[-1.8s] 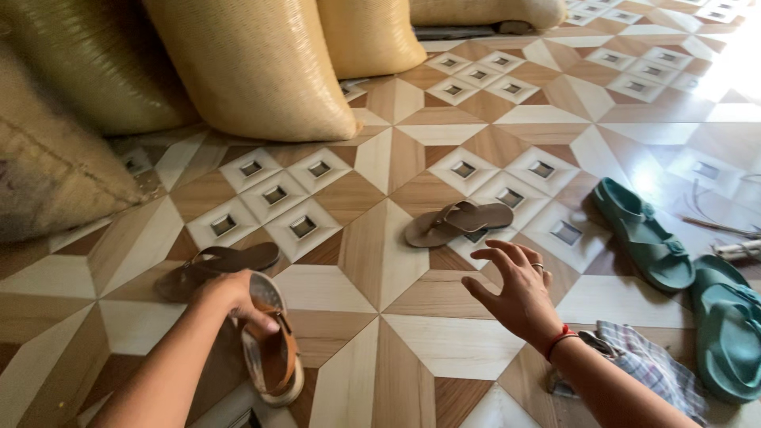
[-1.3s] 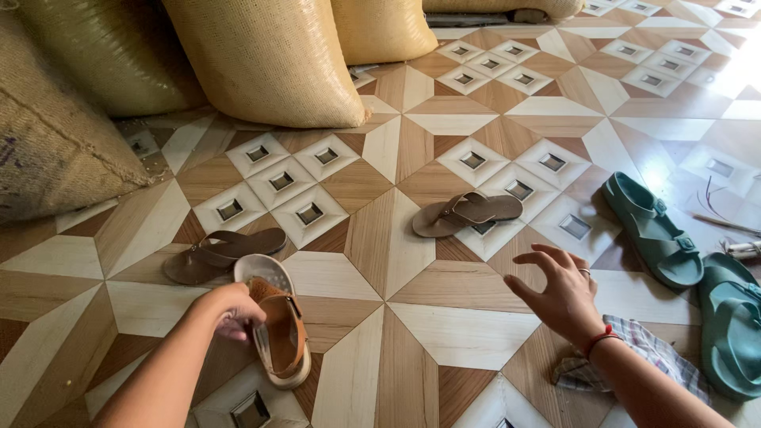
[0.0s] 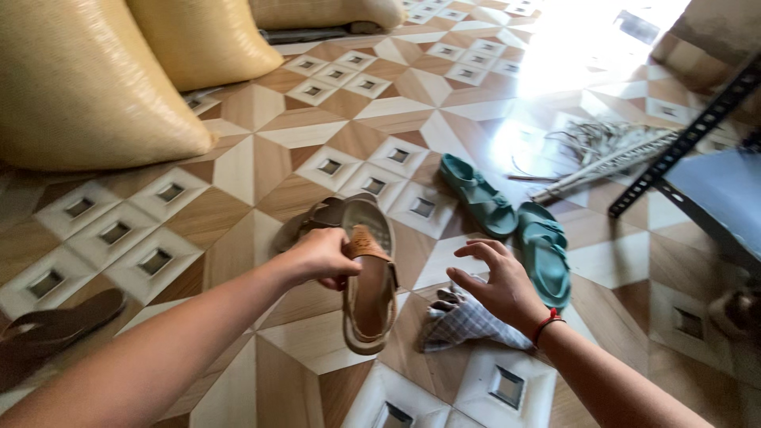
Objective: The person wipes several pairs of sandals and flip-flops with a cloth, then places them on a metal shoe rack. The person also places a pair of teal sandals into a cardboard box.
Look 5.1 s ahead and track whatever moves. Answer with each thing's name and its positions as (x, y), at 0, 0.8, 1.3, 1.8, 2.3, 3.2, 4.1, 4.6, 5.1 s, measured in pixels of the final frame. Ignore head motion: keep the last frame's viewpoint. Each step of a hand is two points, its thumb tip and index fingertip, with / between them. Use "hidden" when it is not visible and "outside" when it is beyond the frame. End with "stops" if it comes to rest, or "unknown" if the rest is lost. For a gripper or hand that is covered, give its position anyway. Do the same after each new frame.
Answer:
tan slingback sandal: (369, 276) (567, 345) (665, 403) (735, 409) (753, 399) outside outside outside outside
left hand: (358, 269)/(348, 264) (572, 325)/(553, 305) (679, 377)/(669, 358) (724, 406)/(715, 369) (745, 413)/(713, 377) outside (760, 365)/outside outside (686, 312)/(693, 304)
right hand: (449, 273)/(458, 255) (600, 329)/(593, 328) (694, 418)/(693, 417) outside/(753, 417) outside outside outside outside (710, 338)/(732, 312)

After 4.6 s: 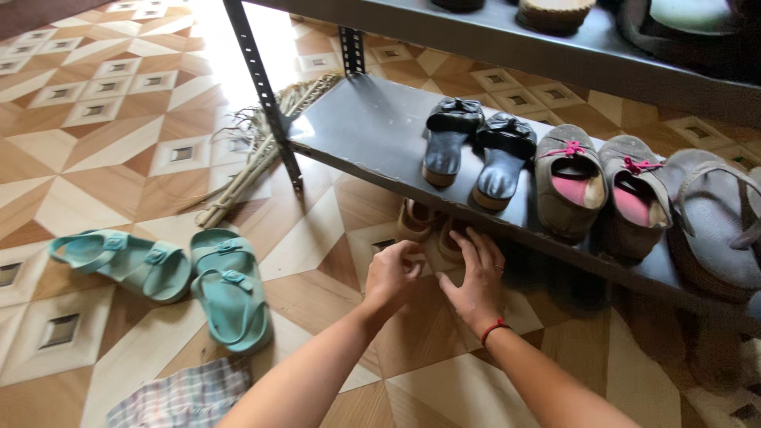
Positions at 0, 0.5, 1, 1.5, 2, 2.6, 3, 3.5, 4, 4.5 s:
brown flip-flop: outside outside outside outside outside outside outside (154, 284) (261, 256) (327, 243)
left hand: (419, 262)/(420, 248) (328, 276)/(332, 262) (121, 292)/(127, 278) outside outside outside outside (16, 269)/(43, 257) (190, 224)/(194, 209) (273, 256)/(268, 237)
right hand: (441, 275)/(455, 232) (358, 287)/(355, 252) (194, 338)/(173, 305) (38, 413)/(3, 376) (1, 423)/outside (8, 393)/outside outside/(44, 306) (133, 279)/(170, 287) (255, 277)/(263, 278) (330, 267)/(332, 271)

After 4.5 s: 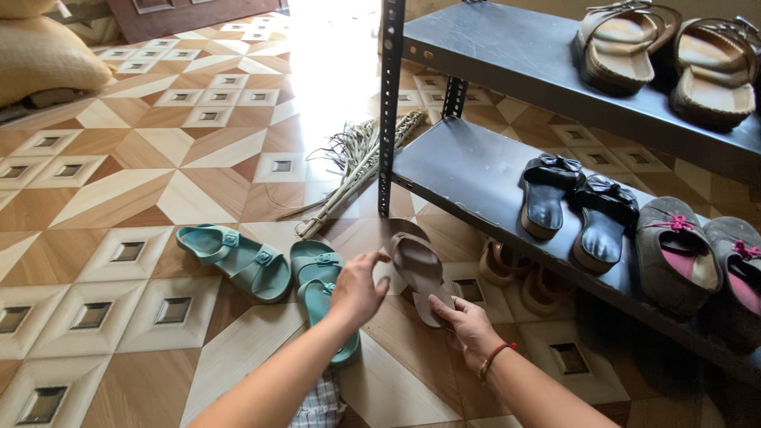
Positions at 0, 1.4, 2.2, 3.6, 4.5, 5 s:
brown flip-flop: (417, 270) (469, 237) (467, 242) hidden hidden hidden
left hand: (388, 279)/(385, 259) (393, 291)/(393, 273) (385, 293)/(385, 275) outside outside outside
right hand: (433, 297)/(430, 301) (459, 259)/(465, 257) (463, 256)/(476, 254) (154, 347)/(168, 322) outside/(30, 424) outside/(32, 422)

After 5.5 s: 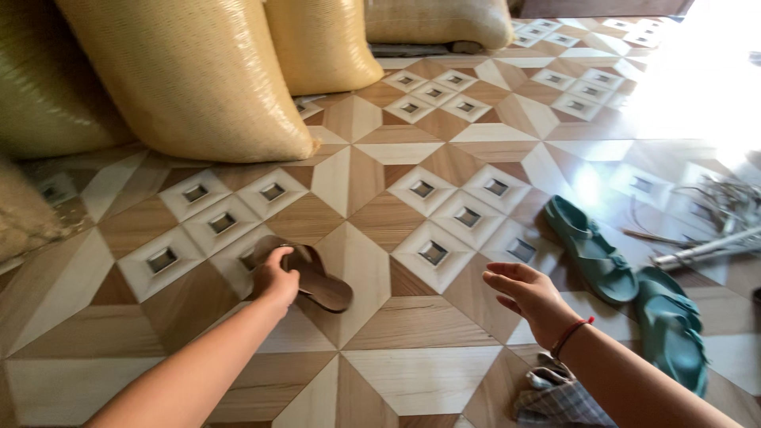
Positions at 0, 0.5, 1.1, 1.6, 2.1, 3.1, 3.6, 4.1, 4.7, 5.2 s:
brown flip-flop: (302, 273) (460, 260) (629, 300) outside outside outside outside outside stops
left hand: (293, 273)/(290, 252) (434, 248)/(448, 215) (598, 272)/(611, 240) (724, 337)/(714, 305) outside/(749, 353) outside outside outside outside outside
right hand: (489, 275)/(488, 268) (530, 304)/(520, 302) (626, 342)/(609, 333) (746, 371)/(735, 363) outside outside outside outside outside outside

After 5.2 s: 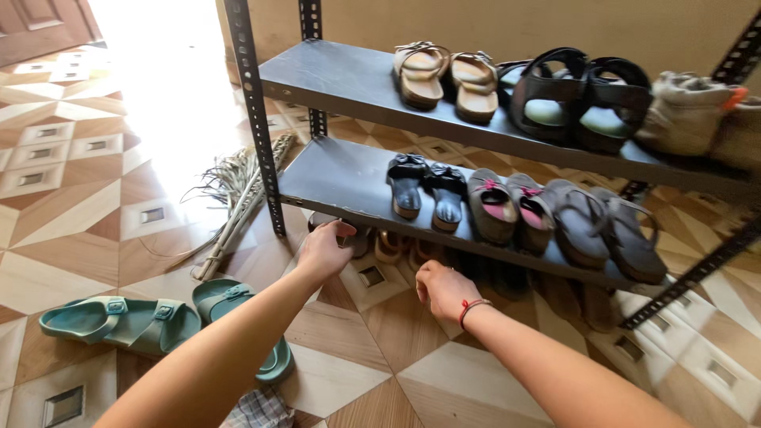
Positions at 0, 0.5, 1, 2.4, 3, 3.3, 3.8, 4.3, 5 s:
left hand: (350, 250)/(350, 232) (389, 278)/(395, 257) (481, 299)/(486, 269) outside outside outside outside outside outside
right hand: (436, 295)/(426, 297) (502, 350)/(481, 345) outside outside outside outside outside outside outside

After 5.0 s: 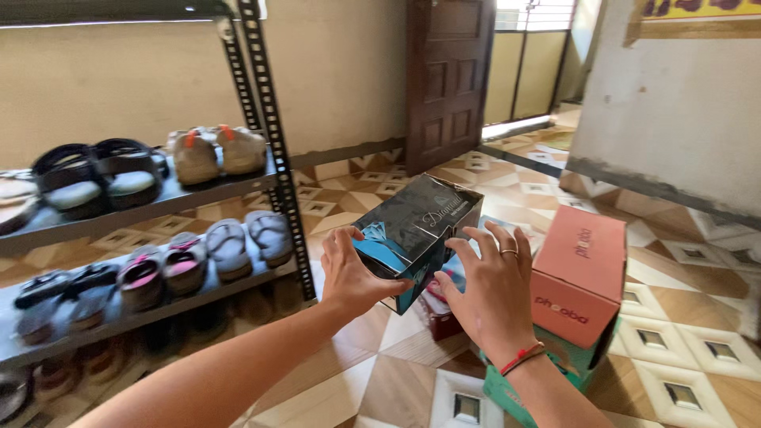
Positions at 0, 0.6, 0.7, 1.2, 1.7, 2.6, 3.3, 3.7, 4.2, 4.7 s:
black and blue shoe box: (410, 238) (222, 320) (173, 349) outside outside outside outside outside outside outside
left hand: (407, 284)/(358, 236) (227, 383)/(163, 317) (186, 416)/(118, 349) outside outside outside outside outside outside outside
right hand: (439, 275)/(452, 244) (287, 365)/(301, 292) (251, 381)/(275, 305) outside/(204, 355) outside outside outside outside outside outside

